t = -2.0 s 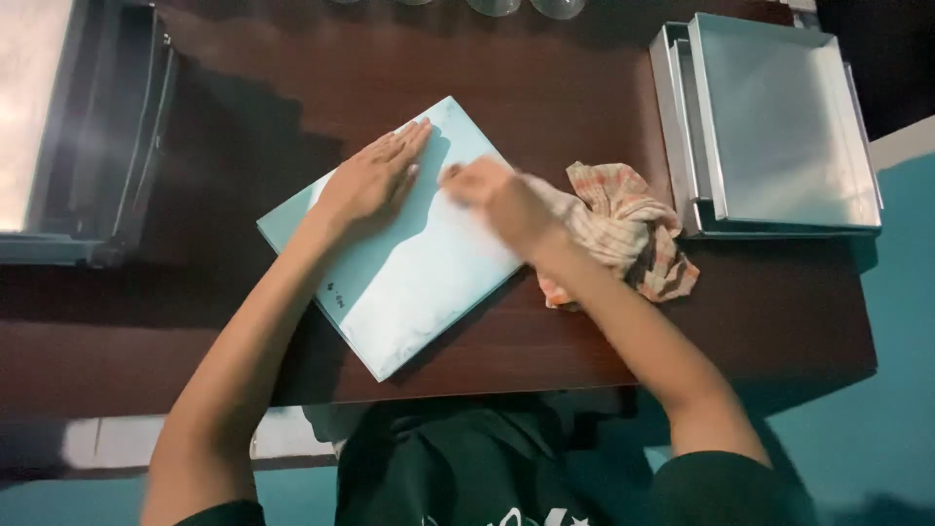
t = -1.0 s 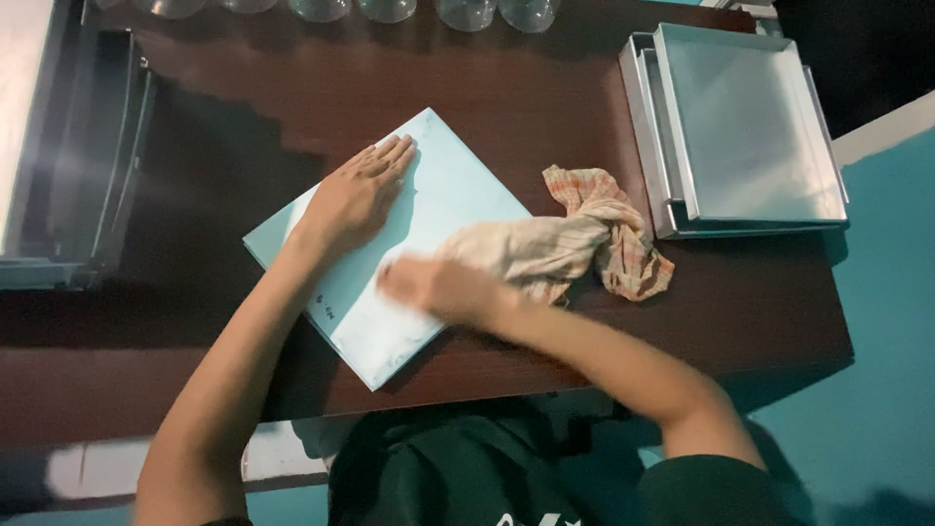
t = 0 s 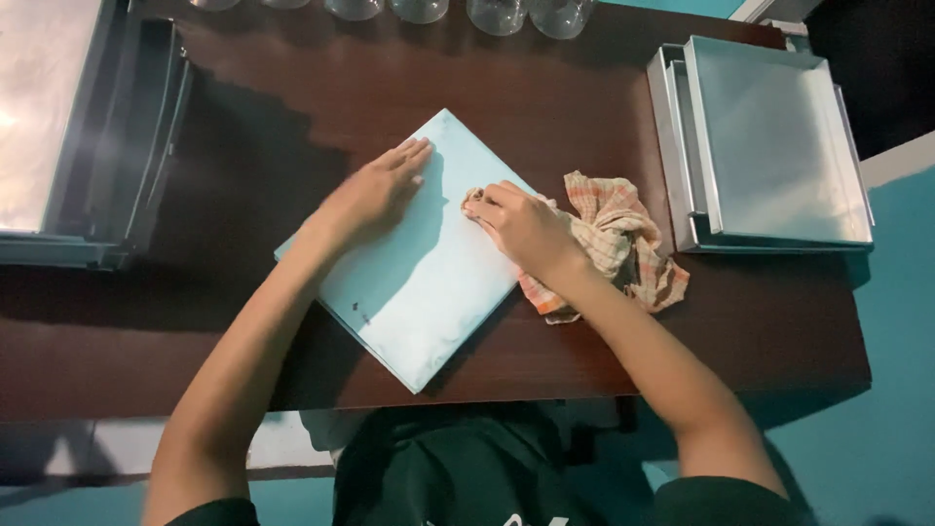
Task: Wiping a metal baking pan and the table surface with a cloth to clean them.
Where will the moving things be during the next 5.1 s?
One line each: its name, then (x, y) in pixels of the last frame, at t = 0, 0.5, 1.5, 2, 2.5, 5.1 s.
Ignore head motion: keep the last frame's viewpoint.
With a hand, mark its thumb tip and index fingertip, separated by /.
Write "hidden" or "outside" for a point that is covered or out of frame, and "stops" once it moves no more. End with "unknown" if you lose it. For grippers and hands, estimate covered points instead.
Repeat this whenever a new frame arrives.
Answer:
shallow rectangular metal baking pan: (422, 250) (445, 235) (434, 242) (441, 245) stops
orange and cream checked cloth: (602, 245) (573, 247) (566, 232) (562, 235) (575, 241) (549, 236)
left hand: (412, 182)/(428, 150) (394, 165)/(399, 137) (386, 164)/(397, 138) (390, 165)/(375, 129) stops
right hand: (471, 217)/(471, 213) (414, 260)/(412, 260) (409, 113)/(408, 121) (436, 119)/(436, 111) (496, 150)/(506, 133) outside

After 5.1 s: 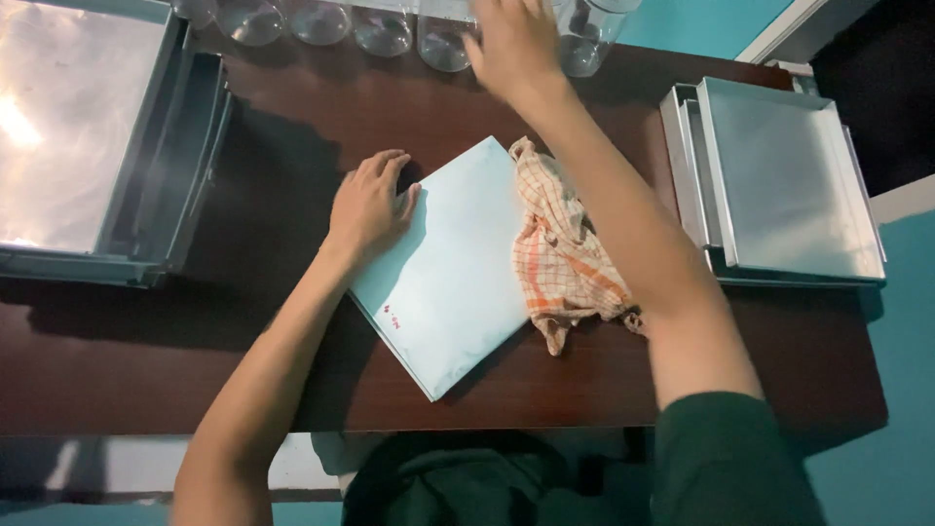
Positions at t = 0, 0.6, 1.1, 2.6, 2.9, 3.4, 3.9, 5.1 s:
shallow rectangular metal baking pan: (462, 266) (461, 259) (451, 264) (445, 272) (450, 288) (463, 259) (482, 244) (528, 122)
orange and cream checked cloth: (567, 260) (568, 246) (594, 272) (584, 258) (593, 274) (608, 279) (635, 280) (652, 298)
left hand: (417, 185)/(406, 156) (434, 197)/(433, 171) (434, 193)/(433, 172) (420, 184)/(426, 176) (430, 190)/(435, 181) (386, 178)/(337, 169) (419, 189)/(367, 189) (337, 91)/(365, 71)
right hand: (468, 33)/(482, 14) (499, 167)/(513, 151) (503, 240)/(507, 208) (464, 179)/(463, 163) (518, 195)/(523, 168) (546, 208)/(583, 189) (551, 212)/(586, 218) (617, 237)/(618, 233)

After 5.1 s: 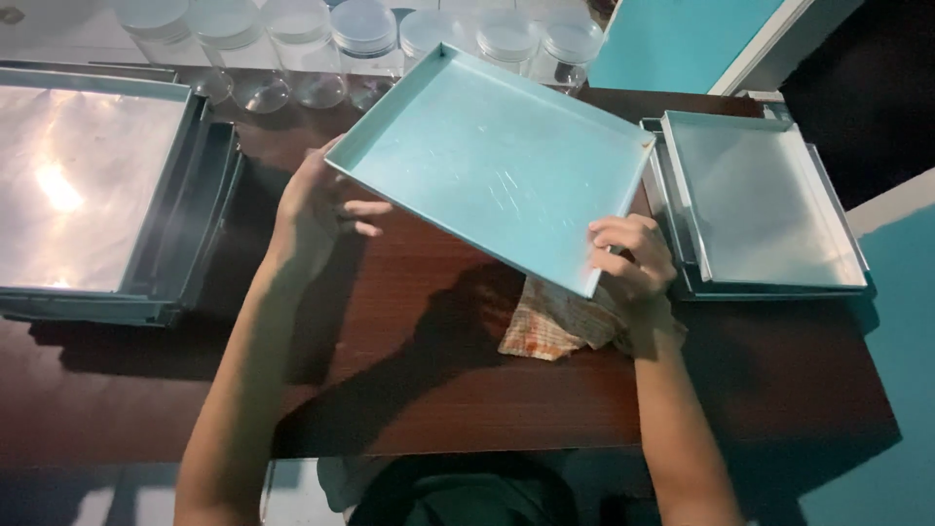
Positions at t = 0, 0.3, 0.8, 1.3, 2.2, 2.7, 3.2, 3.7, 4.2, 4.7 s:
shallow rectangular metal baking pan: (497, 165) (475, 195) (317, 97) outside outside outside (99, 150) stops
orange and cream checked cloth: (577, 314) (577, 314) (577, 314) (577, 314) (577, 314) (577, 314) (577, 314) (592, 293) (448, 193) (476, 266)
left hand: (315, 153)/(346, 133) (315, 169)/(312, 168) (135, 155)/(176, 193) outside outside outside unknown
right hand: (584, 262)/(587, 259) (600, 260)/(607, 271) (569, 225)/(608, 185) (535, 245)/(541, 209) (534, 247)/(537, 211) (538, 244)/(543, 215) (607, 243)/(600, 230) (709, 337)/(693, 360) (660, 337)/(669, 355) (660, 332)/(665, 351)

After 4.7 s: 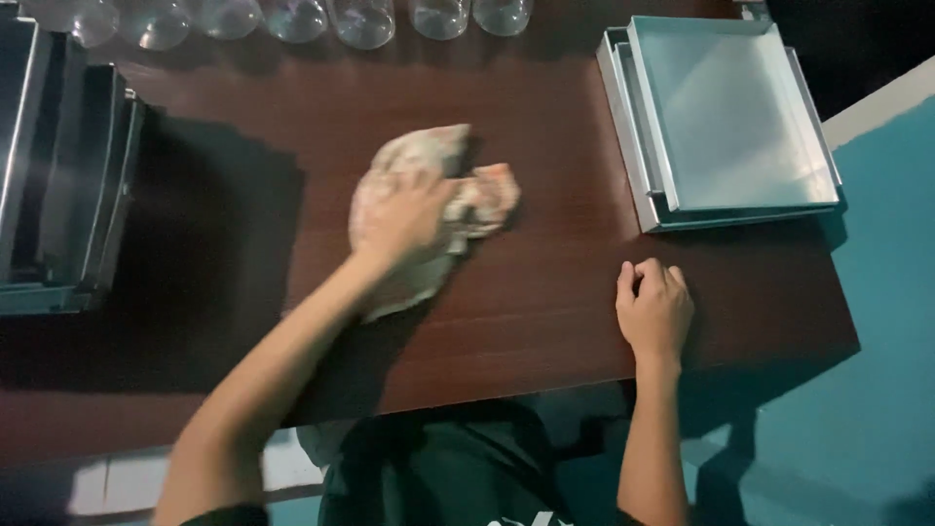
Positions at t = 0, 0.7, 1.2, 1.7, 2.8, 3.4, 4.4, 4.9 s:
orange and cream checked cloth: (419, 212) (457, 200) (351, 213) (265, 240) (278, 183) (232, 251) (386, 355) (263, 172)
left hand: (435, 216)/(455, 192) (482, 193)/(480, 177) (359, 212)/(360, 183) (343, 241)/(306, 194) (322, 191)/(314, 152) (276, 255)/(280, 226) (389, 353)/(405, 340) (290, 164)/(278, 125)

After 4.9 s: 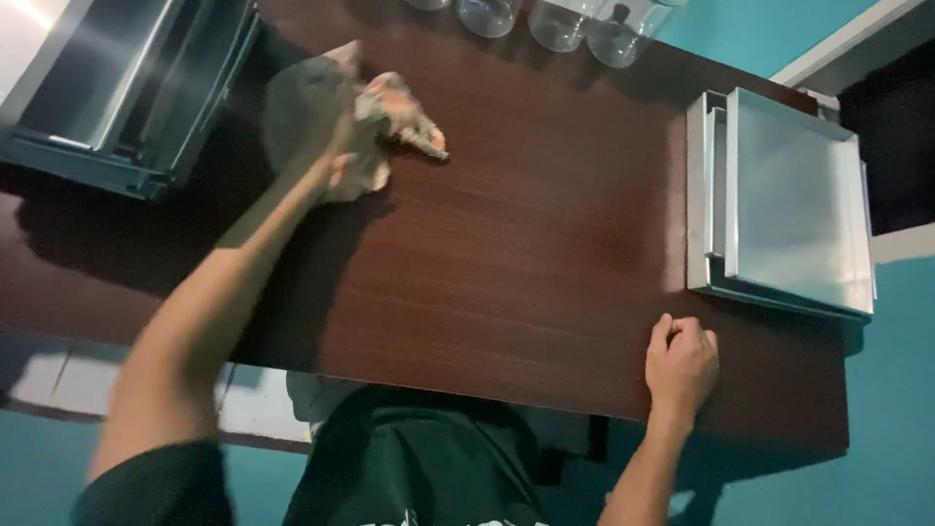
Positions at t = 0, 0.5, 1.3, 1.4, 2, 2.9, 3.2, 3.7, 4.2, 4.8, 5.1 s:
orange and cream checked cloth: (343, 124) (590, 188) (304, 283) (317, 302) (493, 356) (541, 239) (538, 223) (546, 215) (513, 191) (532, 203) (583, 235)
left hand: (376, 126)/(376, 85) (594, 193)/(612, 181) (336, 281)/(337, 251) (327, 325)/(344, 284) (492, 384)/(533, 360) (422, 72)/(428, 83) (426, 82)/(430, 93) (412, 71)/(417, 82) (379, 48)/(388, 63) (376, 50)/(384, 61) (375, 55)/(385, 65)
right hand: (670, 320)/(666, 341) (676, 322)/(673, 341) (673, 322)/(672, 341) (673, 323)/(672, 342) (673, 319)/(672, 338) (497, 215)/(559, 155) (503, 191)/(514, 169) (534, 189)/(529, 166) (467, 162)/(460, 136) (483, 161)/(468, 144) (563, 190)/(544, 175)

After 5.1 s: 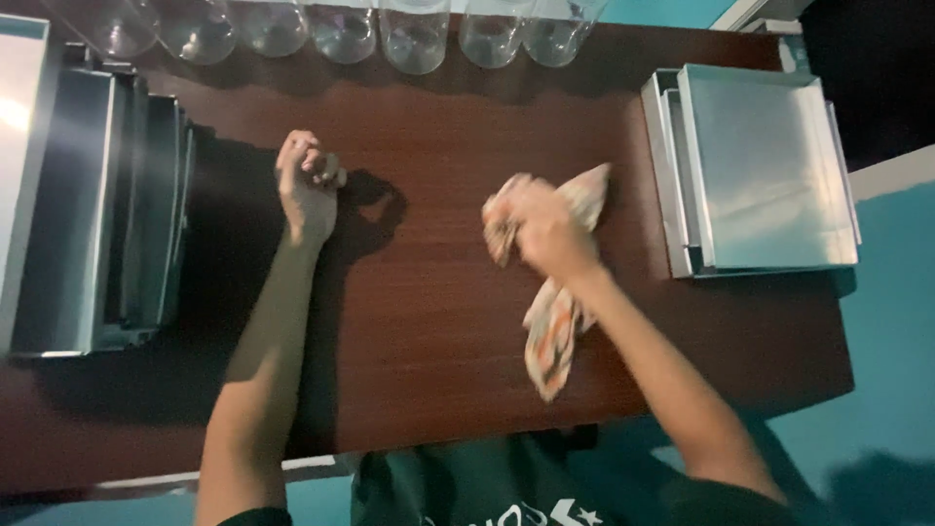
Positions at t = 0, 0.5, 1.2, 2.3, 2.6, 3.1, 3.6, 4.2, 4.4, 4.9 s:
orange and cream checked cloth: (549, 256) (501, 208) (526, 232) (524, 229) (510, 201) (505, 214) (429, 305) (428, 275) (480, 321) (465, 203)
left hand: (302, 142)/(315, 145) (315, 142)/(325, 152) (326, 141)/(336, 153) (329, 141)/(340, 154) (325, 140)/(338, 151) (290, 135)/(300, 119) (266, 116)/(287, 109) (275, 128)/(294, 116) stops
right hand: (521, 215)/(499, 205) (459, 177)/(445, 150) (480, 205)/(474, 171) (481, 205)/(474, 172) (469, 172)/(455, 144) (463, 188)/(443, 166) (389, 343)/(353, 325) (379, 318)/(337, 308) (444, 390)/(409, 368) (386, 235)/(368, 230)

